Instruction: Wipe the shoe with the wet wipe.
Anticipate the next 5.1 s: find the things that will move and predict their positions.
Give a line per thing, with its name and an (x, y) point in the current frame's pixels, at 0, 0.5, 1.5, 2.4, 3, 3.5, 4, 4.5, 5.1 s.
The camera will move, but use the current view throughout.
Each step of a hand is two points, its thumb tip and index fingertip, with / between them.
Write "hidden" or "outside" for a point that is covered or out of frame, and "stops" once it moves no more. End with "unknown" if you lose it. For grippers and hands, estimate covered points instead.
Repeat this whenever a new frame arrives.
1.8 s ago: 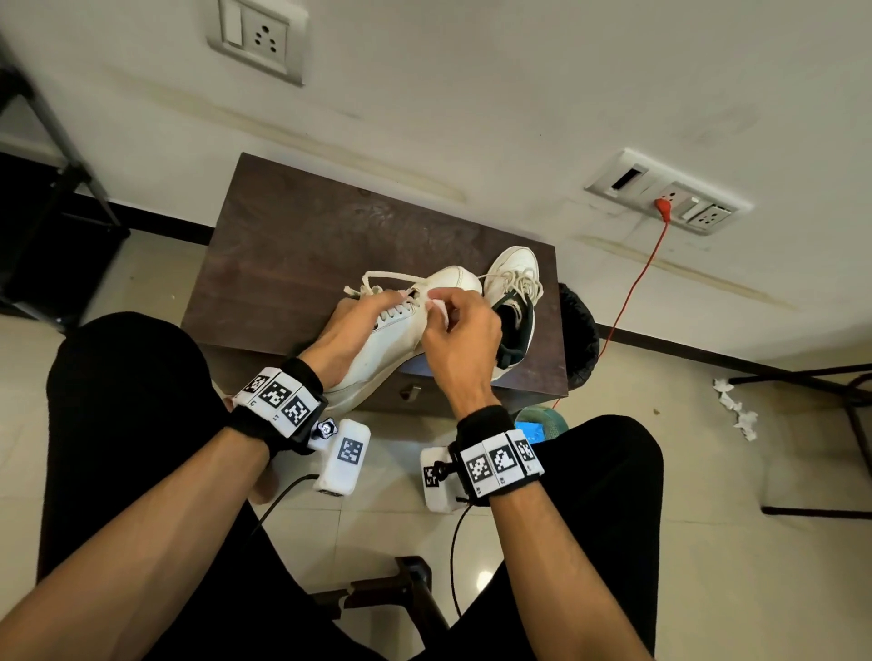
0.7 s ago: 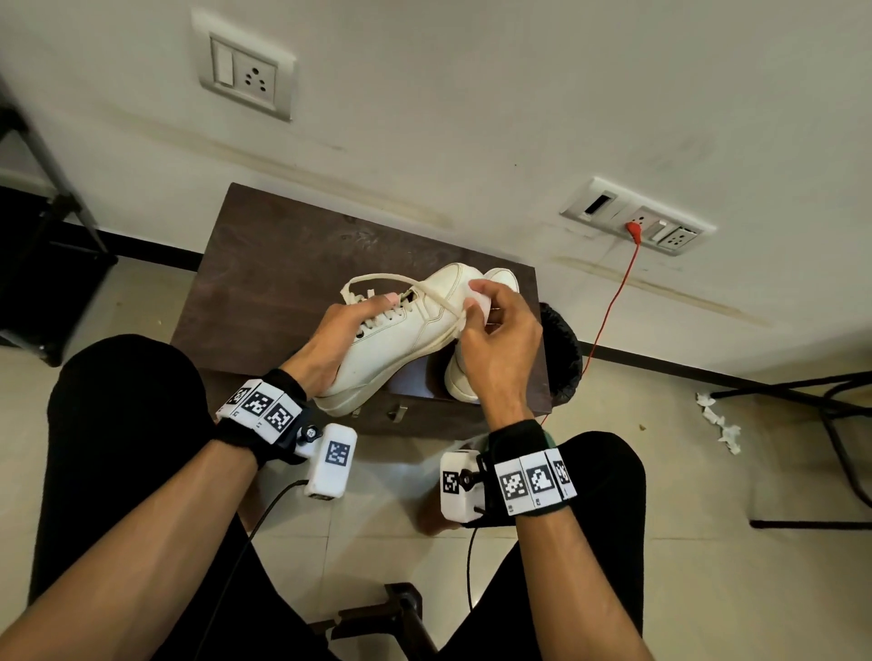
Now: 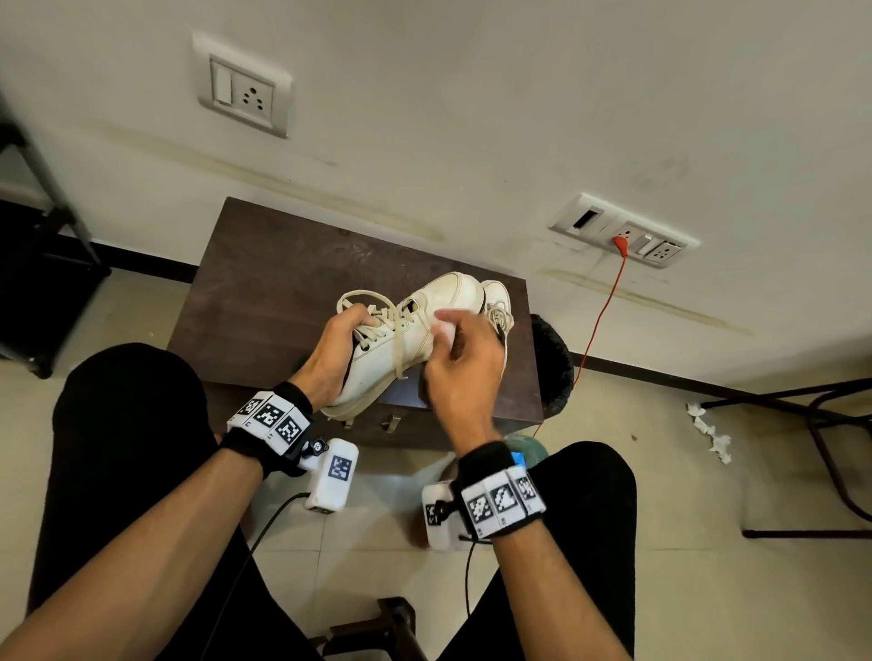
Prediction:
white sneaker with green lining: (395, 338) (394, 329) (394, 333) (401, 302) (391, 282) (382, 287) (383, 296) (381, 302) (393, 313)
white wet wipe: (443, 331) (425, 336) (464, 307) (440, 308) (445, 280) (440, 293) (431, 302) (429, 310) (462, 295)
left hand: (375, 322)/(388, 331) (371, 313)/(386, 316) (381, 326)/(395, 340) (383, 284)/(410, 292) (391, 287)/(402, 281) (403, 303)/(393, 282) (404, 308)/(394, 290) (399, 309)/(398, 294) (390, 306)/(404, 303)
right hand: (441, 329)/(437, 317) (428, 330)/(425, 320) (464, 308)/(465, 290) (432, 316)/(440, 304) (437, 284)/(440, 273) (442, 290)/(443, 277) (432, 306)/(430, 293) (431, 313)/(428, 299) (463, 298)/(459, 284)

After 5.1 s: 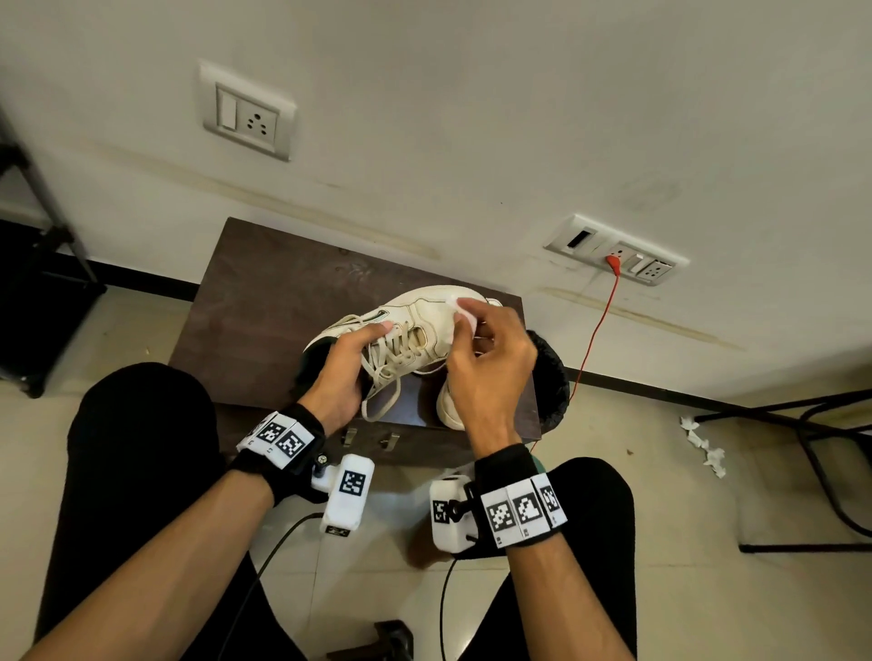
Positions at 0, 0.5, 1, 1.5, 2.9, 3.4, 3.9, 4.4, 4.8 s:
white sneaker with green lining: (394, 333) (383, 315) (376, 319) (375, 315) (374, 310) (366, 318) (371, 323) (376, 330) (375, 335)
white wet wipe: (463, 316) (427, 319) (412, 321) (440, 314) (478, 300) (426, 308) (434, 314) (435, 319) (417, 340)
left hand: (392, 327)/(405, 323) (389, 330)/(400, 318) (398, 334)/(405, 328) (395, 331)/(399, 324) (397, 331)/(402, 323) (407, 340)/(408, 318) (423, 345)/(422, 320) (420, 351)/(425, 336) (411, 378)/(422, 344)
right hand: (464, 319)/(460, 306) (431, 329)/(429, 307) (421, 324)/(415, 307) (446, 315)/(441, 298) (483, 304)/(469, 287) (424, 310)/(404, 304) (422, 315)/(435, 299) (444, 327)/(426, 310) (429, 346)/(408, 333)

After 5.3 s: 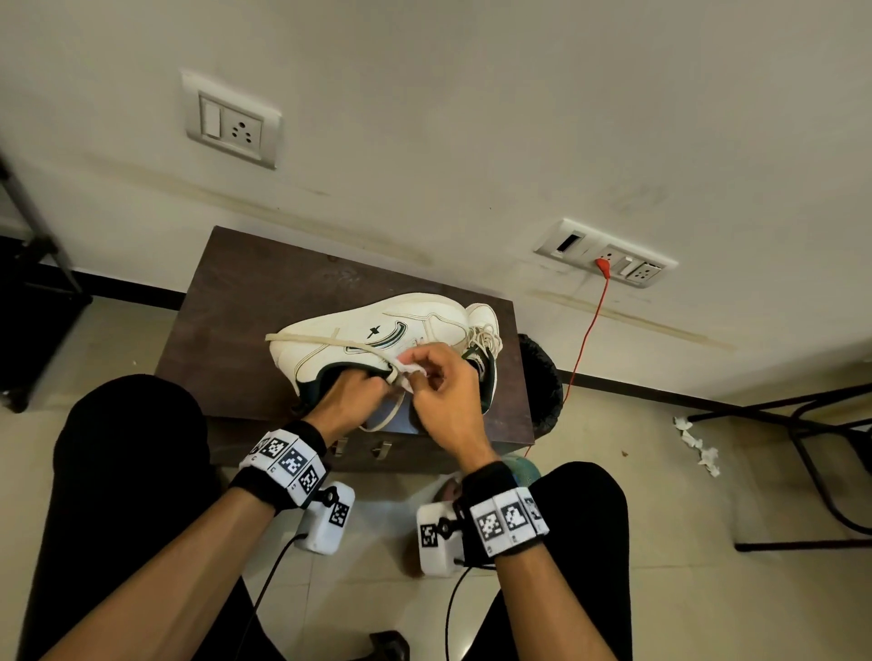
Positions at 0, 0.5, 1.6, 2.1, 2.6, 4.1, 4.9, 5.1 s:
white sneaker with green lining: (365, 338) (372, 342) (372, 349) (373, 345) (376, 347) (369, 352) (347, 353) (343, 354)
white wet wipe: (407, 371) (436, 336) (418, 345) (429, 327) (423, 317) (423, 341) (379, 367) (372, 364)
left hand: (390, 388)/(399, 371) (398, 386)/(416, 361) (410, 382)/(422, 346) (412, 384)/(421, 352) (386, 395)/(389, 398) (413, 381)/(422, 358) (400, 377)/(404, 366) (394, 380)/(396, 371)
right hand: (421, 373)/(405, 361) (431, 343)/(432, 324) (427, 352)/(411, 336) (436, 339)/(420, 325) (437, 327)/(424, 313) (433, 345)/(417, 333) (383, 371)/(372, 359) (369, 371)/(364, 356)

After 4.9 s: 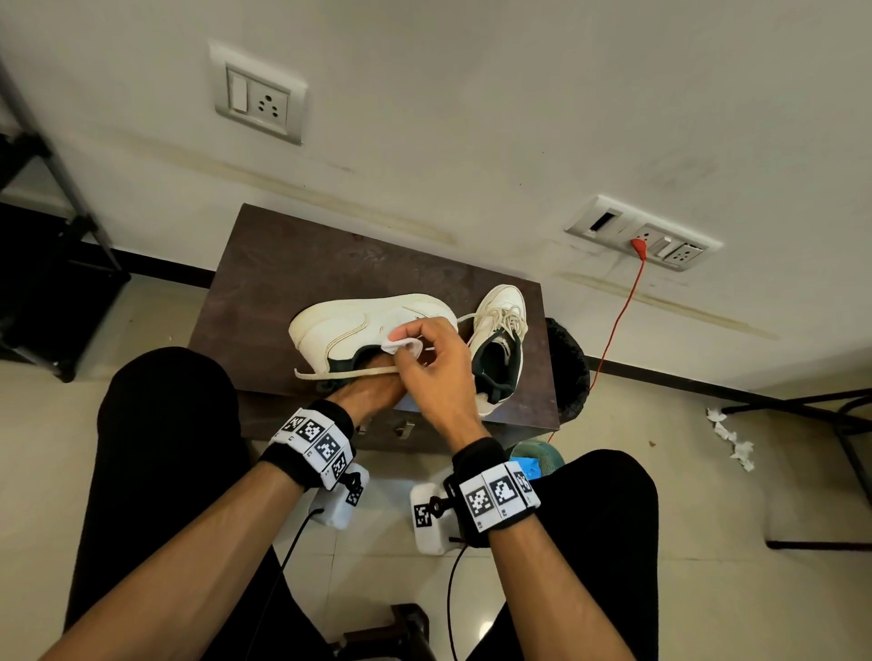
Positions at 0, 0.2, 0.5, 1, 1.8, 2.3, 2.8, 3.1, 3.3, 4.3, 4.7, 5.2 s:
white sneaker with green lining: (371, 333) (367, 333) (352, 332) (337, 341) (368, 283) (364, 298) (357, 304) (360, 309) (370, 316) (361, 307) (362, 301) (366, 301)
white wet wipe: (403, 346) (396, 344) (372, 334) (364, 319) (441, 296) (417, 306) (405, 297) (389, 325) (423, 318) (374, 337) (410, 328) (418, 316)
left hand: (423, 358)/(428, 347) (417, 361)/(420, 351) (384, 339)/(394, 335) (368, 350)/(386, 328) (323, 275)/(347, 266) (338, 288)/(361, 284) (326, 293)/(356, 292) (326, 301)/(352, 298) (331, 304)/(357, 301) (321, 291)/(352, 289) (332, 289)/(350, 282) (340, 292)/(362, 283)
right hand: (407, 351)/(396, 339) (393, 350)/(388, 335) (368, 339)/(361, 332) (366, 331)/(356, 322) (437, 304)/(438, 290) (417, 303)/(413, 298) (404, 302)/(402, 294) (384, 321)/(379, 312) (419, 321)/(417, 314) (367, 327)/(369, 322) (410, 322)/(414, 316) (409, 311)/(411, 307)

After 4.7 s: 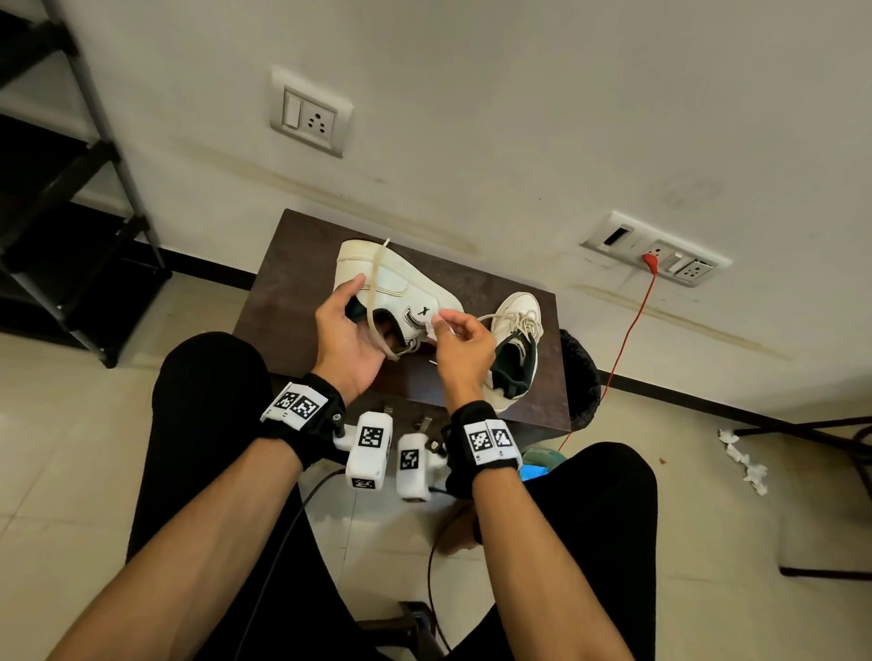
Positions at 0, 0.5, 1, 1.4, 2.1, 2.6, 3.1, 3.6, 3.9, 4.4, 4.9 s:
white sneaker with green lining: (395, 294) (400, 295) (407, 283) (424, 274) (415, 279) (421, 275) (424, 283) (448, 297) (447, 300) (446, 294) (429, 291)
white wet wipe: (436, 323) (444, 312) (439, 336) (451, 294) (438, 329) (443, 332) (448, 328) (445, 339) (458, 337) (465, 326) (482, 291)
left hand: (371, 281)/(385, 278) (378, 284)/(395, 279) (400, 278)/(417, 268) (414, 272)/(437, 273) (393, 267)/(414, 266) (400, 266)/(427, 271) (400, 266)/(430, 270) (423, 285)/(452, 298) (420, 287)/(449, 292) (434, 311)/(452, 298) (447, 338)/(460, 320)
right hand: (437, 317)/(440, 312) (436, 307)/(438, 303) (429, 324)/(434, 319) (446, 289)/(452, 282) (441, 322)/(443, 317) (436, 323)/(441, 317) (443, 338)/(446, 333) (442, 328)/(445, 323) (452, 326)/(458, 321) (469, 324)/(471, 320) (474, 297)/(478, 292)

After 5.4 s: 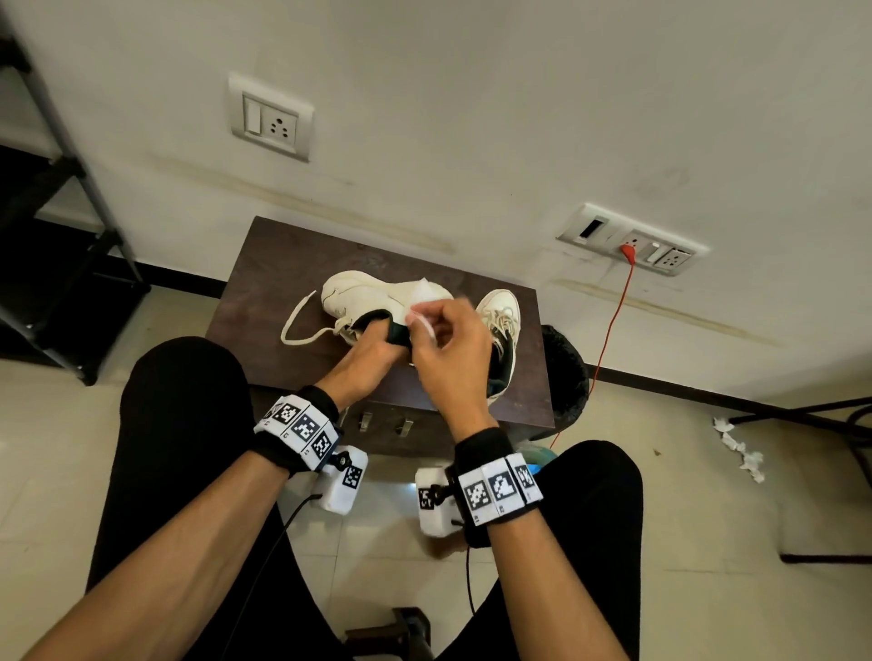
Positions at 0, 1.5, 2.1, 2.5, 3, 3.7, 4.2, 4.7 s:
white sneaker with green lining: (386, 303) (366, 320) (358, 320) (366, 316) (355, 334) (356, 334) (351, 336) (368, 354)
white wet wipe: (422, 316) (412, 309) (401, 339) (416, 382) (351, 269) (376, 402) (362, 400) (440, 367)
left hand: (416, 354)/(434, 340) (407, 397)/(402, 383) (397, 408)/(392, 394) (389, 391)/(388, 387) (348, 406)/(341, 403) (353, 404)/(351, 397) (335, 351)/(357, 334) (348, 347)/(342, 346)
right hand: (414, 319)/(415, 316) (412, 323)/(406, 322) (398, 339)/(390, 339) (411, 376)/(406, 375) (351, 279)/(348, 277) (362, 389)/(359, 389) (362, 401)/(360, 397) (447, 363)/(441, 348)

